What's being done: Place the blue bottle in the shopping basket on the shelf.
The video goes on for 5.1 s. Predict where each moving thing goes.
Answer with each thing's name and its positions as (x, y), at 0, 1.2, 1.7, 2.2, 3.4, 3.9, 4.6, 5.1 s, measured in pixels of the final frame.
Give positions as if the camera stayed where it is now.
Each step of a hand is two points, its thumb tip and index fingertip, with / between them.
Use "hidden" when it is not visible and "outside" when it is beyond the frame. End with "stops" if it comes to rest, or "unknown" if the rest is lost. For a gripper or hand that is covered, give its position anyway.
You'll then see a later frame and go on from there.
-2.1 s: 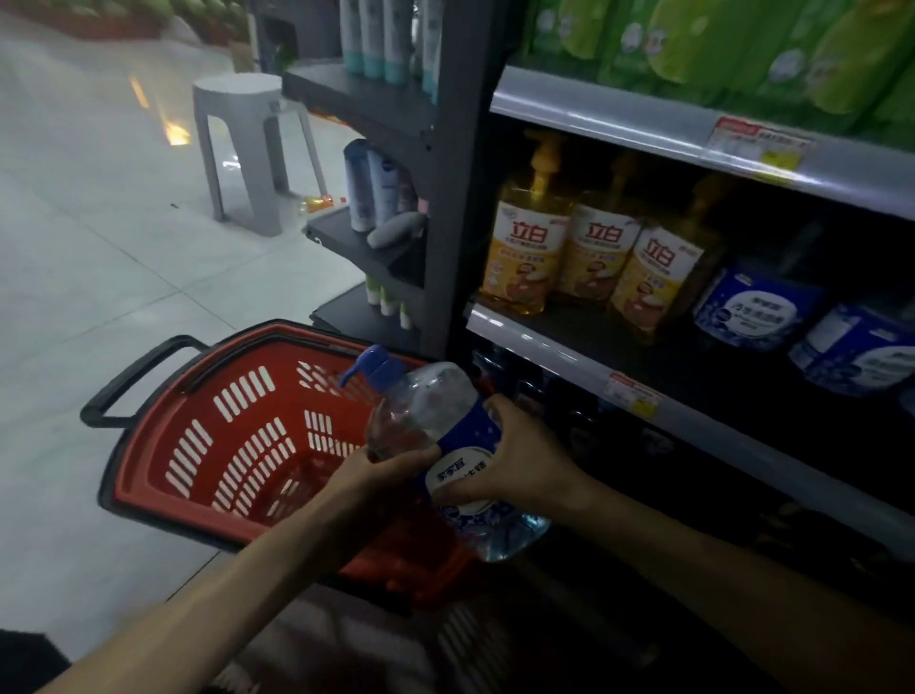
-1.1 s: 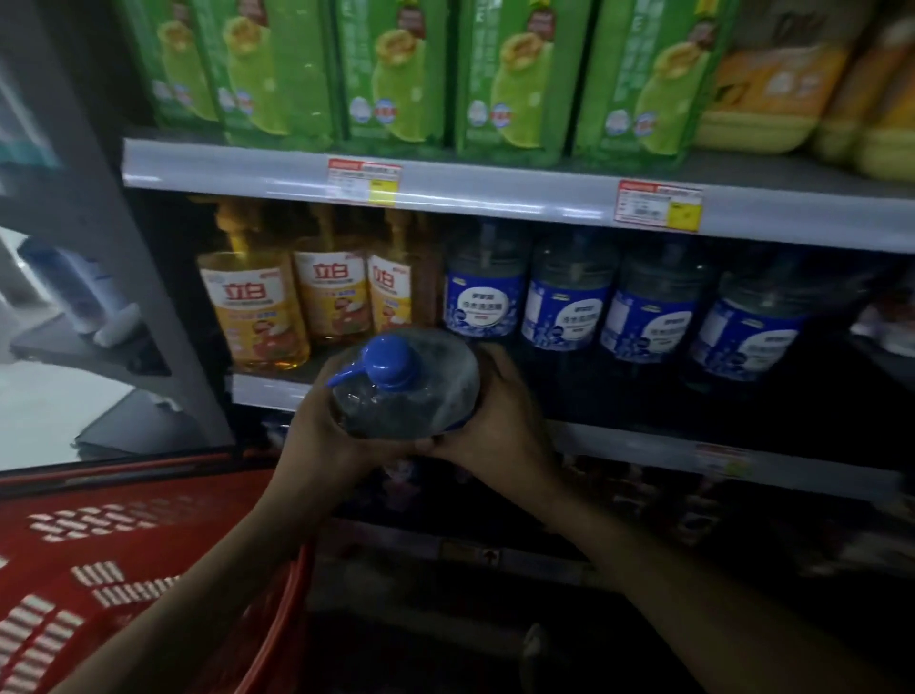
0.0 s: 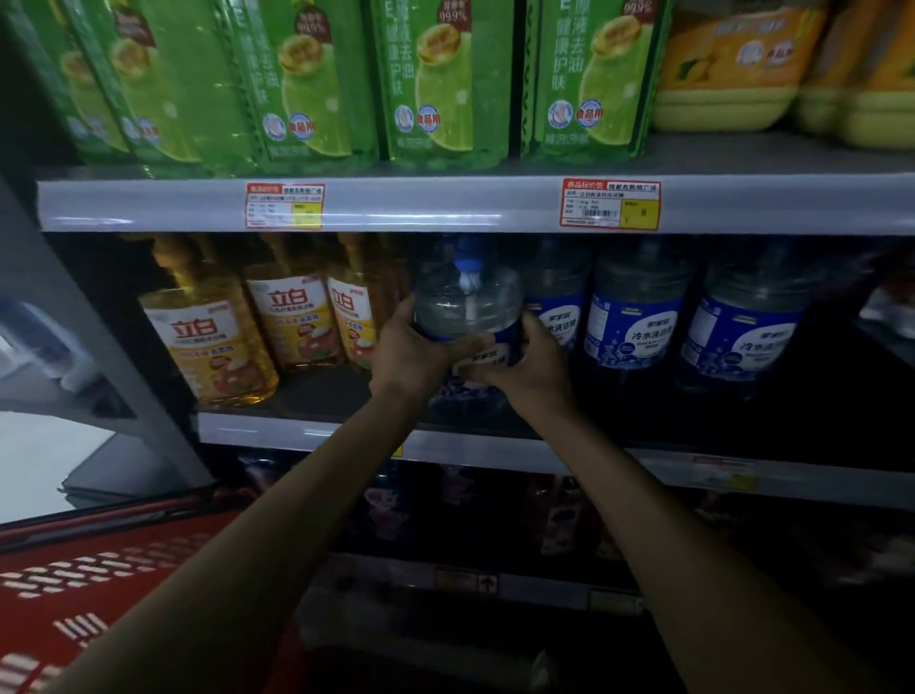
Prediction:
yellow dish soap pump bottle: (209, 338) (209, 338) (209, 338) (209, 335) (166, 359) (227, 400) (356, 420) (376, 400)
left hand: (496, 340)/(446, 297) (230, 439)/(211, 393) (191, 421)/(174, 390) (190, 412)/(177, 383) (161, 410)/(161, 377) (189, 403)/(220, 373) (298, 351)/(291, 331) (325, 336)/(296, 323)
right hand: (453, 371)/(493, 316) (299, 436)/(305, 380) (227, 403)/(249, 363) (211, 366)/(254, 320) (171, 395)/(200, 335) (216, 440)/(262, 380) (335, 430)/(361, 377) (357, 408)/(387, 356)

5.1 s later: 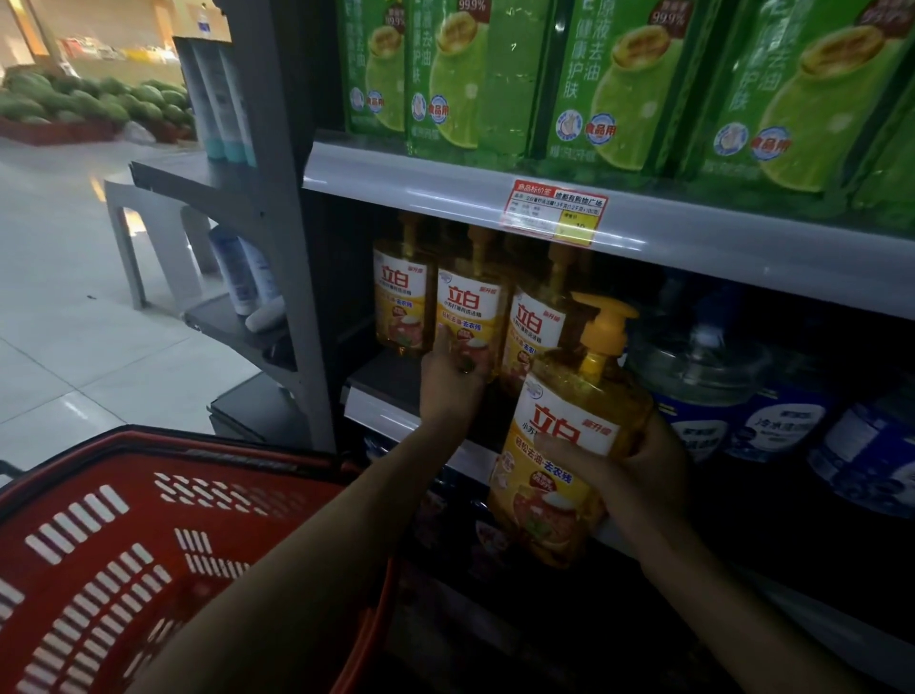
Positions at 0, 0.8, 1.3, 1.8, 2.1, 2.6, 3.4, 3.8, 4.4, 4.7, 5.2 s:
yellow dish soap pump bottle: (568, 451) (569, 449) (554, 464) (462, 421) (437, 349) (421, 326) (387, 316) (376, 309) (371, 304) stops
left hand: (498, 351)/(468, 328) (503, 346)/(441, 325) (483, 338)/(439, 328) (443, 413)/(449, 386) (421, 377)/(423, 344) (414, 332)/(407, 313) (376, 348)/(367, 331) (375, 348)/(369, 327) (376, 341)/(364, 319) (377, 347)/(371, 323) (390, 362)/(382, 342)
right hand: (539, 450)/(579, 399) (545, 451)/(586, 400) (531, 462)/(567, 412) (432, 430)/(481, 368) (415, 384)/(466, 318) (418, 346)/(454, 299) (384, 374)/(409, 330) (377, 382)/(407, 342) (366, 380)/(395, 337) (366, 378)/(392, 339) (404, 392)/(427, 355)

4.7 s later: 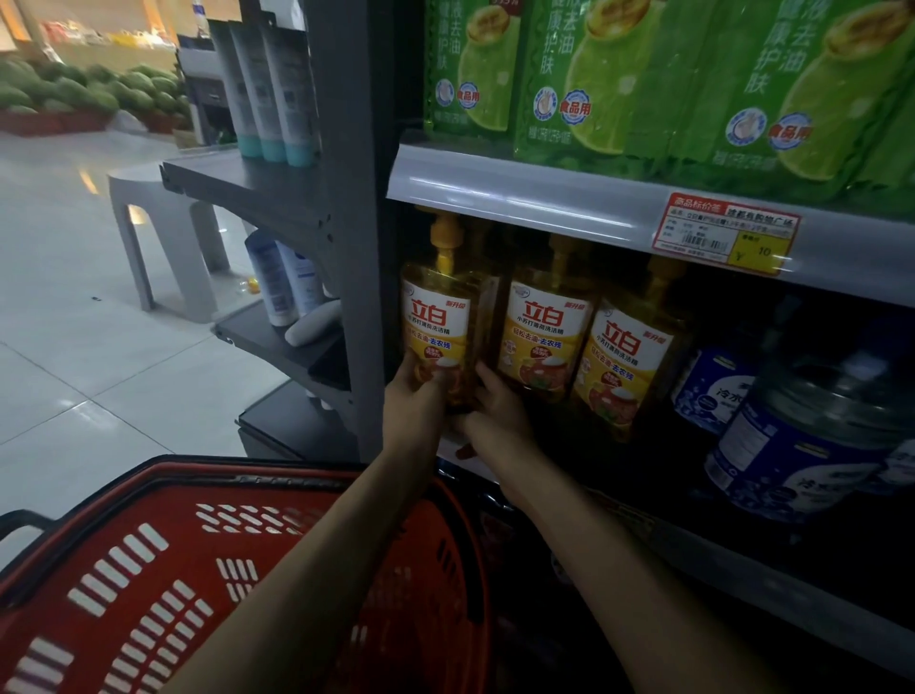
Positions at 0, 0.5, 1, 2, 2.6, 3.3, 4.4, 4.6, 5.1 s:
left hand: (452, 370)/(442, 343) (471, 389)/(459, 366) (538, 420)/(513, 363) (592, 407)/(600, 383) (607, 398)/(619, 369) (596, 396)/(584, 368) (599, 386)/(579, 376) (594, 394)/(586, 371) (591, 434)/(594, 367)
right hand: (439, 404)/(461, 358) (482, 420)/(501, 376) (580, 434)/(620, 374) (593, 434)/(647, 367) (596, 429)/(660, 363) (635, 411)/(657, 386) (624, 438)/(642, 396) (618, 439)/(667, 372) (616, 444)/(667, 366)

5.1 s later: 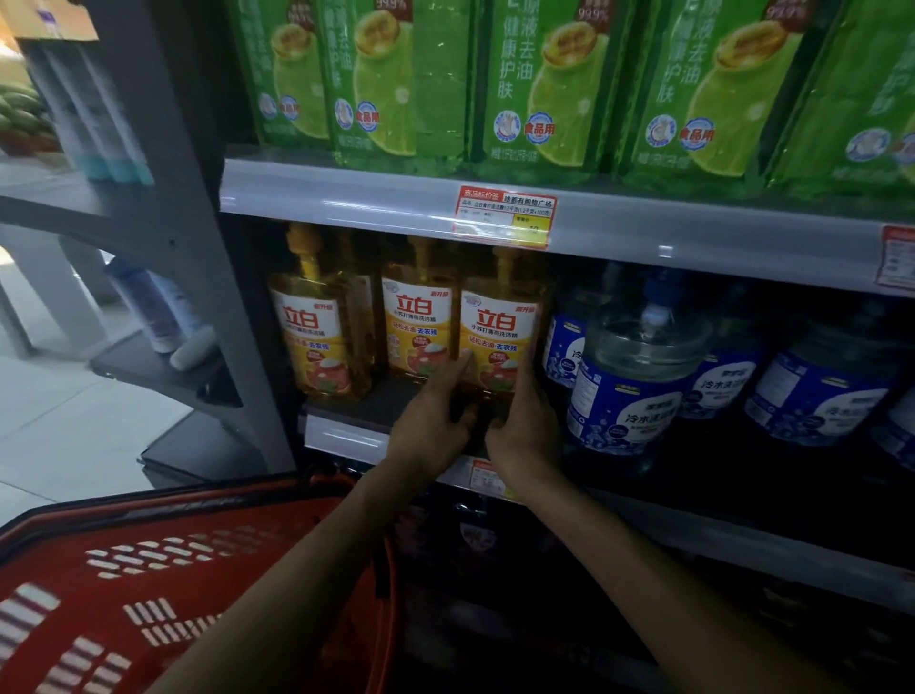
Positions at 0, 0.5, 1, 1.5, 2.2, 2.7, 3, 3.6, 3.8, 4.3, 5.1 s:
clear pump bottle with blue label: (636, 384) (636, 384) (636, 384) (636, 384) (636, 384) (636, 384) (632, 382) (600, 369) stops
left hand: (472, 409)/(468, 348) (341, 415)/(304, 356) (355, 425)/(313, 354) (361, 448)/(333, 371) (506, 526)/(478, 420) (582, 461)/(562, 399) (605, 437)/(593, 384) (584, 416)/(555, 366) (587, 415)/(554, 374) (588, 422)/(554, 371) (588, 417)/(556, 361)
right hand: (493, 414)/(526, 337) (424, 428)/(411, 363) (379, 414)/(401, 360) (412, 444)/(420, 376) (571, 491)/(589, 399) (668, 428)/(686, 404) (639, 459)/(651, 401) (597, 439)/(641, 414) (598, 437)/(635, 411) (587, 433)/(624, 413) (588, 424)/(629, 396)

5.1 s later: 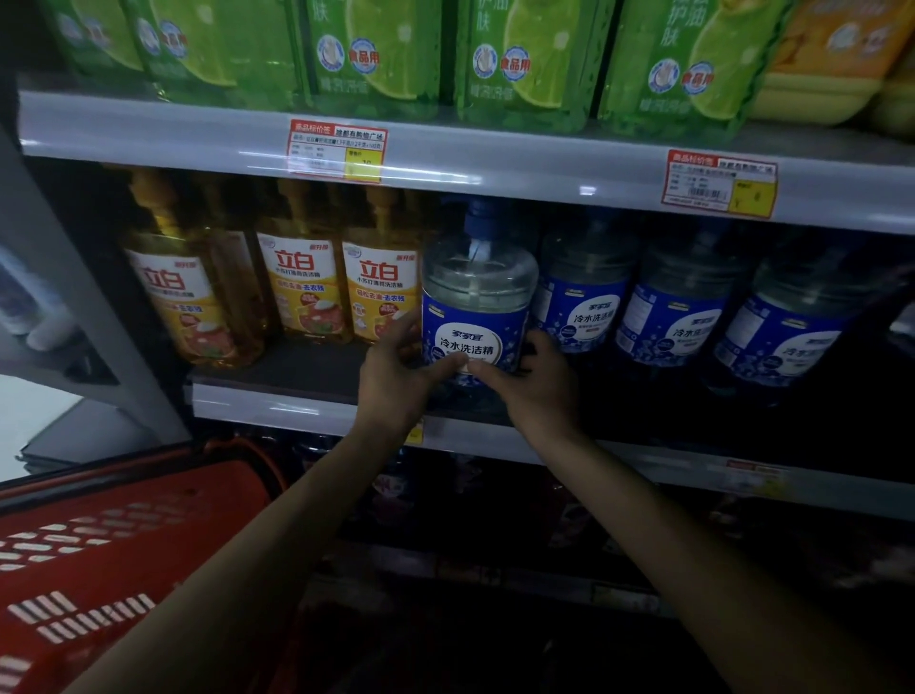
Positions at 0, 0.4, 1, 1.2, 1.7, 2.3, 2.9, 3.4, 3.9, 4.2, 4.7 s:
clear pump bottle with blue label: (583, 298) (583, 298) (583, 298) (583, 298) (583, 298) (583, 298) (586, 297) (594, 296) (596, 295) (624, 326) (656, 343)
left hand: (464, 356)/(435, 306) (463, 359)/(445, 311) (463, 391)/(447, 344) (483, 425)/(466, 358) (559, 482)/(557, 396) (615, 361)/(579, 312) (619, 332)/(542, 306) (623, 326)/(551, 301) (624, 330)/(548, 308) (651, 372)/(574, 338) (668, 396)/(602, 341)
right hand: (467, 363)/(507, 335) (467, 364)/(509, 344) (495, 404)/(521, 351) (523, 429)/(541, 366) (614, 434)/(627, 360) (646, 408)/(654, 351) (632, 410)/(643, 353) (633, 413)/(648, 358) (639, 410)/(648, 356) (675, 365)/(658, 345) (689, 404)/(691, 345)

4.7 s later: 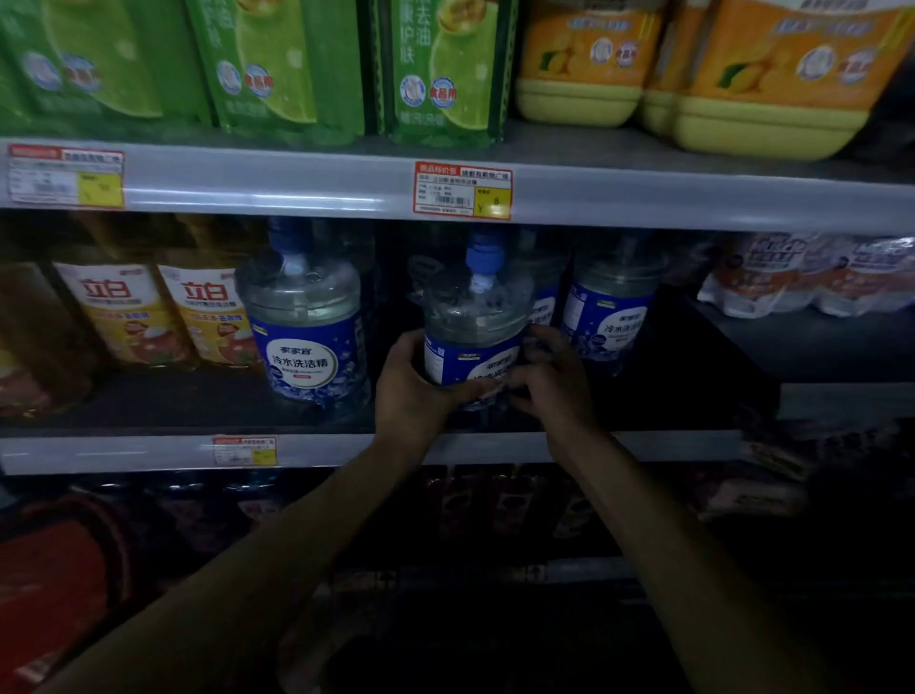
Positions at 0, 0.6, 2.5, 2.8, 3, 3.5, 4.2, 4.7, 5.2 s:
clear pump bottle with blue label: (476, 336) (559, 344) stops
left hand: (494, 384)/(438, 338) (548, 393)/(509, 333) (400, 392)/(409, 356) (394, 396)/(405, 359) (396, 400)/(407, 365) (390, 405)/(403, 369) (368, 423)/(381, 388) (359, 438)/(371, 389) (383, 428)/(383, 374)
right hand: (512, 389)/(511, 334) (590, 376)/(605, 343) (463, 359)/(455, 362) unknown

